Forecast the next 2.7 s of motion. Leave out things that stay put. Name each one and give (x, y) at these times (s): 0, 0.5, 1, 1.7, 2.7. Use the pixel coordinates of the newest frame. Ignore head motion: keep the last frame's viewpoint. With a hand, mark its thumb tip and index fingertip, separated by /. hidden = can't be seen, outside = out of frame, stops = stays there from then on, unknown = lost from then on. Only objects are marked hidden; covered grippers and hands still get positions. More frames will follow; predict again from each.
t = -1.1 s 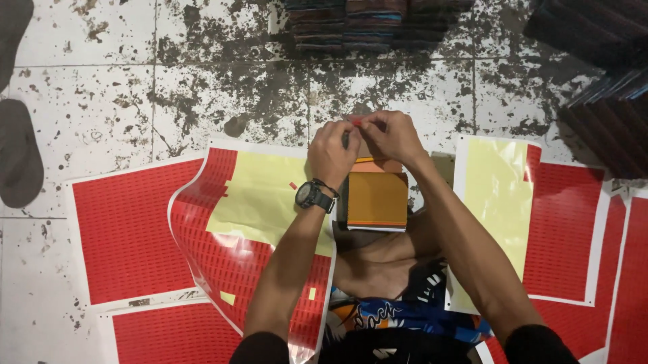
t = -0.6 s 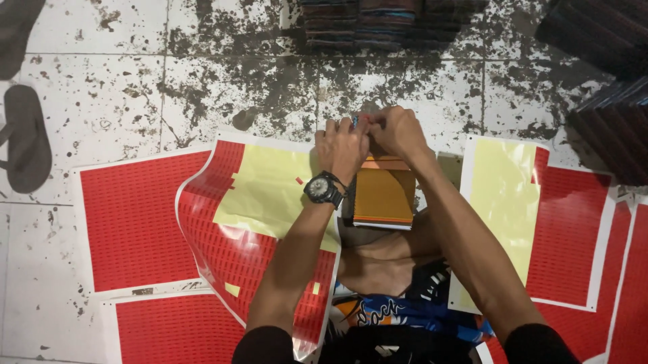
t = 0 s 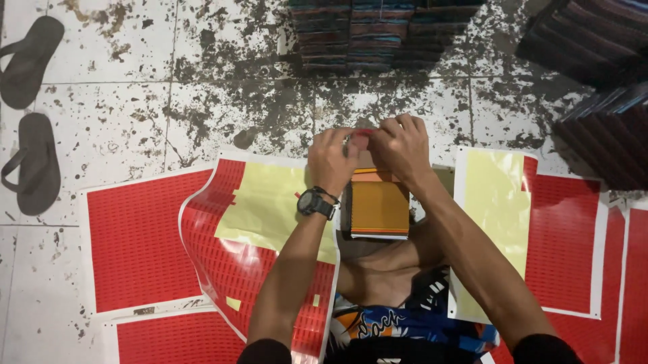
dusty pink fabric swatch: (362, 145) (369, 161) stops
small red sticker: hidden (349, 159) (365, 142) (357, 132) hidden
left hand: (352, 146)/(353, 133) (350, 113)/(366, 107) (340, 128)/(339, 120) (352, 145)/(351, 133) (350, 160)/(355, 151)
right hand: (374, 134)/(380, 137) (364, 162)/(359, 155) (368, 147)/(365, 143) (366, 139)/(370, 131) (379, 179)/(376, 146)

